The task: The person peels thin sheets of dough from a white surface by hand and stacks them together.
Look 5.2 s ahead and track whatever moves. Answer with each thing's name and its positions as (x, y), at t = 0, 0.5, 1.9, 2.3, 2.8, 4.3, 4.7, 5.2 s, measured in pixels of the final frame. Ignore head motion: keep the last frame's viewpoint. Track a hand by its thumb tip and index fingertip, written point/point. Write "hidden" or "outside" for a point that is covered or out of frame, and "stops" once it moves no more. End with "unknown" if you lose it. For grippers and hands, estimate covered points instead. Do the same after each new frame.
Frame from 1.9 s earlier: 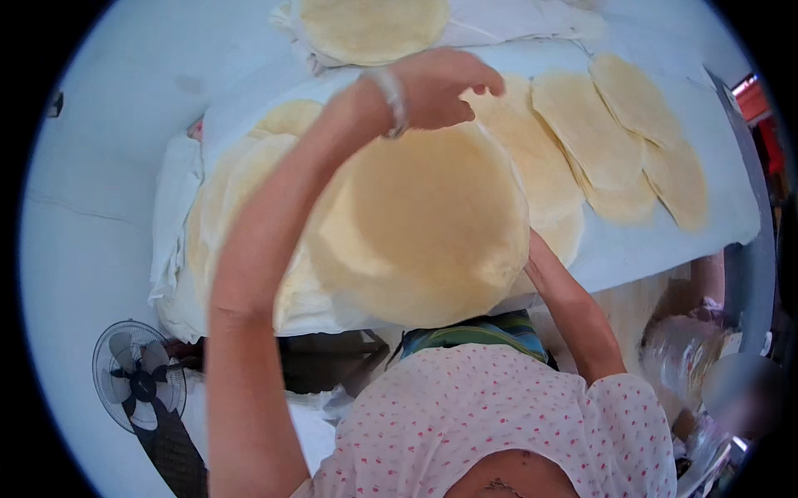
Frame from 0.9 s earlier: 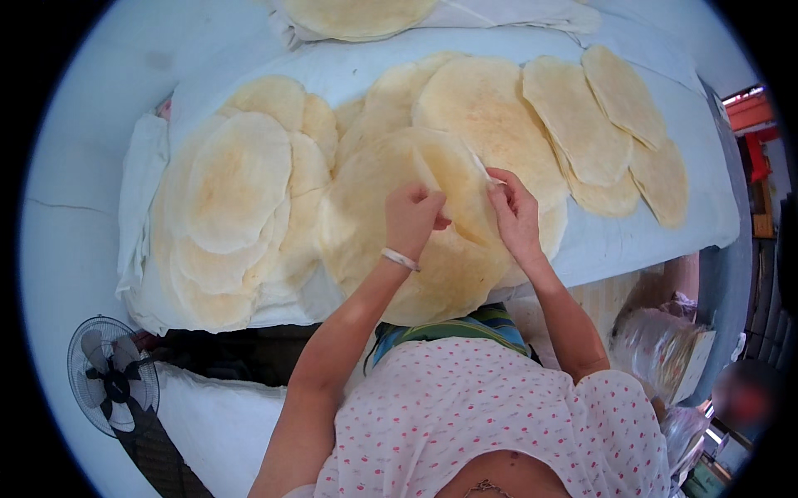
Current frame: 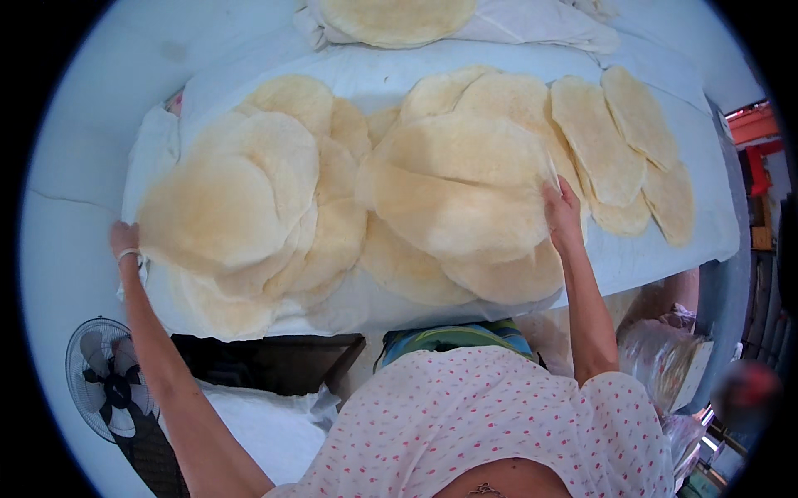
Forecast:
thin round dough sheet: (459, 187) (429, 190) (411, 95) (191, 159) (234, 241) (258, 238) stops
thin round dough sheet: (209, 214) (220, 257) (220, 257) (220, 257) hidden hidden hidden hidden
thin round dough sheet: hidden hidden (194, 215) (218, 245) hidden hidden hidden hidden
thin round dough sheet: (397, 17) (397, 17) (397, 17) (397, 17) (397, 17) outside (526, 46) (442, 186)
left hand: (135, 218)/(132, 221) (492, 186)/(478, 192) (162, 249)/(160, 243) (185, 297)/(179, 284) (189, 222)/(190, 218) outside outside (501, 169)/(497, 146)
right hand: (547, 182)/(541, 174) (509, 211)/(500, 190) outside (224, 198)/(193, 207) (295, 228)/(284, 207) (523, 250)/(519, 242) (565, 154)/(546, 146) (525, 220)/(502, 205)

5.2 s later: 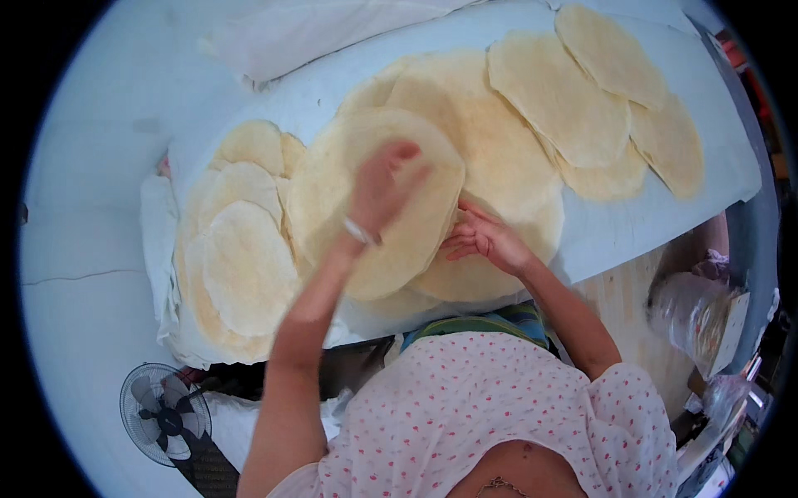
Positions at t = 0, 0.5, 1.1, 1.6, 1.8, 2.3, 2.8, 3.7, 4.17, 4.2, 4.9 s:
thin round dough sheet: (374, 202) (374, 200) (413, 224) (405, 194) (408, 197) (395, 199) (439, 218) (384, 169) (263, 226) stops
thin round dough sheet: hidden hidden (352, 187) (256, 173) (253, 189) (190, 234) stops
thin round dough sheet: hidden hidden hidden hidden hidden hidden (363, 177) (226, 160) stops
thin round dough sheet: (505, 255) (505, 255) (505, 255) (505, 255) (505, 255) (505, 255) (505, 255) (505, 255) (505, 255) (505, 255) (465, 245)
left hand: (423, 170)/(414, 147) (433, 240)/(429, 224) (346, 187)/(341, 196) (182, 174)/(188, 170) (178, 194)/(181, 193) (398, 271)/(393, 213) (362, 197)/(362, 193) (183, 277)/(180, 285) (219, 315)/(216, 313) (225, 313)/(220, 310) (397, 231)/(396, 231)
right hand: (470, 215)/(449, 201) (448, 231)/(441, 209) (442, 234)/(439, 232) (470, 224)/(466, 224) (476, 228)/(472, 225) (468, 238)/(468, 209) (468, 235)/(467, 233) (286, 92)/(296, 76) (243, 302)/(235, 279) (263, 294)/(256, 273) (440, 291)/(426, 247)

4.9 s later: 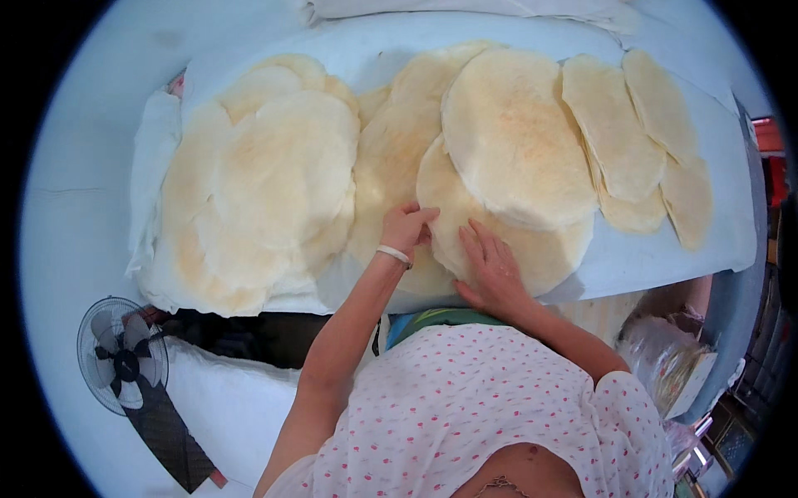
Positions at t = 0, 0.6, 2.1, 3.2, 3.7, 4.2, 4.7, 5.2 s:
thin round dough sheet: (389, 181) (429, 196) (164, 133) (193, 223) stops
thin round dough sheet: (501, 239) (545, 212) (576, 166) stops
thin round dough sheet: hidden hidden (401, 191) (399, 202) (527, 90) (404, 191) (401, 188) (365, 187)
left hand: (436, 209)/(433, 209) (390, 272)/(365, 270) (82, 192)/(87, 190) (348, 227)/(373, 224) (297, 51)/(328, 37) (318, 171)/(315, 162) (315, 199)/(306, 186) (303, 119)/(310, 105)
right hand: (467, 279)/(468, 232) (551, 198)/(535, 167) (439, 253)/(431, 225) (443, 234)/(398, 211) (678, 70)/(651, 35) (522, 209)/(523, 201) (465, 138)/(462, 100) (446, 207)/(447, 190)

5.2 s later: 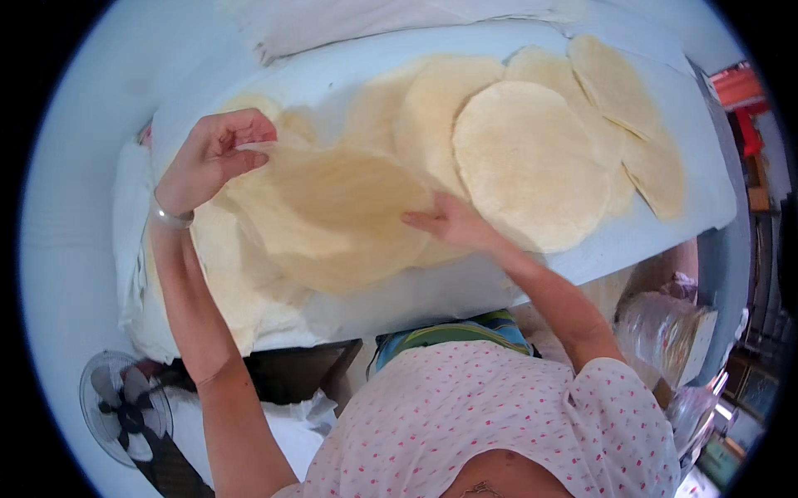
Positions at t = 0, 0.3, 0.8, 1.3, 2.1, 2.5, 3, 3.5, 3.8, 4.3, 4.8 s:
thin round dough sheet: (531, 166) (531, 166) (529, 165) (497, 153) (361, 225) (425, 215) (389, 213) (384, 225) (363, 223) (407, 224) (395, 230)
thin round dough sheet: hidden hidden hidden hidden hidden (343, 228) (229, 222) (204, 240) (204, 240) hidden hidden
thin round dough sheet: hidden hidden hidden hidden hidden hidden hidden hidden hidden (262, 227) (217, 275)
thin round dough sheet: (330, 214) (379, 59) (429, 75) stops
left hand: (259, 157)/(263, 143) outside (466, 156)/(459, 161) (481, 102)/(488, 100) (429, 273)/(412, 253) (412, 263)/(404, 252) (166, 221)/(171, 218) (203, 238)/(188, 226) (435, 268)/(419, 238) (192, 230)/(192, 220) (207, 245)/(195, 235)
right hand: (408, 222)/(408, 206) (459, 79)/(446, 80) (537, 239)/(522, 243) (517, 246)/(489, 217) (438, 261)/(443, 209) (443, 259)/(447, 218) (455, 237)/(458, 212) (469, 238)/(464, 207) (445, 247)/(441, 211) (466, 231)/(468, 214) (496, 218)/(479, 211)

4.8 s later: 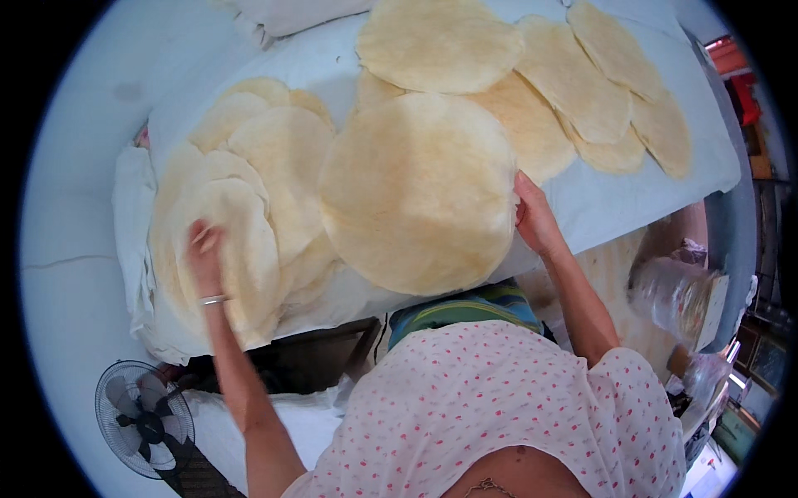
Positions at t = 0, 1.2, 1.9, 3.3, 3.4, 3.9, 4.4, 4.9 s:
thin round dough sheet: (419, 193) (288, 162) (208, 261) stops
thin round dough sheet: (439, 41) (439, 41) (439, 41) (398, 131) (382, 188) (369, 191) (403, 170) (395, 168)
left hand: (218, 231)/(204, 223) (159, 259)/(159, 261) (201, 344)/(191, 349) (356, 176)/(337, 167) (341, 264)/(322, 254) (452, 222)/(445, 210) (261, 191)/(256, 188) (467, 220)/(460, 208)
right hand: (520, 175)/(502, 170) (379, 79)/(372, 60) (275, 269)/(250, 270) (519, 144)/(484, 139) (485, 179)/(464, 166) (473, 197)/(464, 185) (510, 134)/(487, 109) (483, 202)/(477, 174)

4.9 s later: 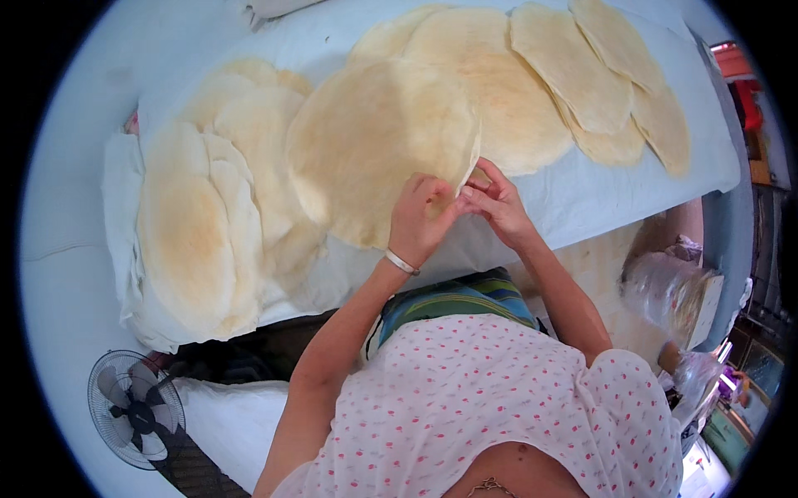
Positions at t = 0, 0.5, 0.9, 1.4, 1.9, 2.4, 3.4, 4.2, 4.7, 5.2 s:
thin round dough sheet: (380, 152) (393, 144) (387, 138) (390, 140) (447, 151) (415, 144) (421, 133) (435, 137) (487, 165) (473, 135)
thin round dough sheet: hidden hidden hidden hidden (357, 154) (228, 192) (185, 236) stops
thin round dough sheet: hidden hidden hidden hidden hidden hidden hidden hidden (400, 142) (317, 116)
left hand: (454, 206)/(447, 193) (435, 173)/(432, 175) (456, 155)/(452, 159) (445, 158)/(436, 153) (400, 127)/(394, 129) (146, 196)/(151, 190) (495, 144)/(493, 149) (491, 153)/(492, 154) (468, 145)/(457, 156) (235, 90)/(232, 101)
right hand: (471, 187)/(466, 159) (468, 177)/(462, 155) (466, 163)/(458, 154) (472, 158)/(465, 156) (462, 142)/(458, 138) (502, 148)/(498, 145) (493, 170)/(490, 146) (509, 170)/(501, 159) (488, 164)/(491, 154) (533, 158)/(531, 148)

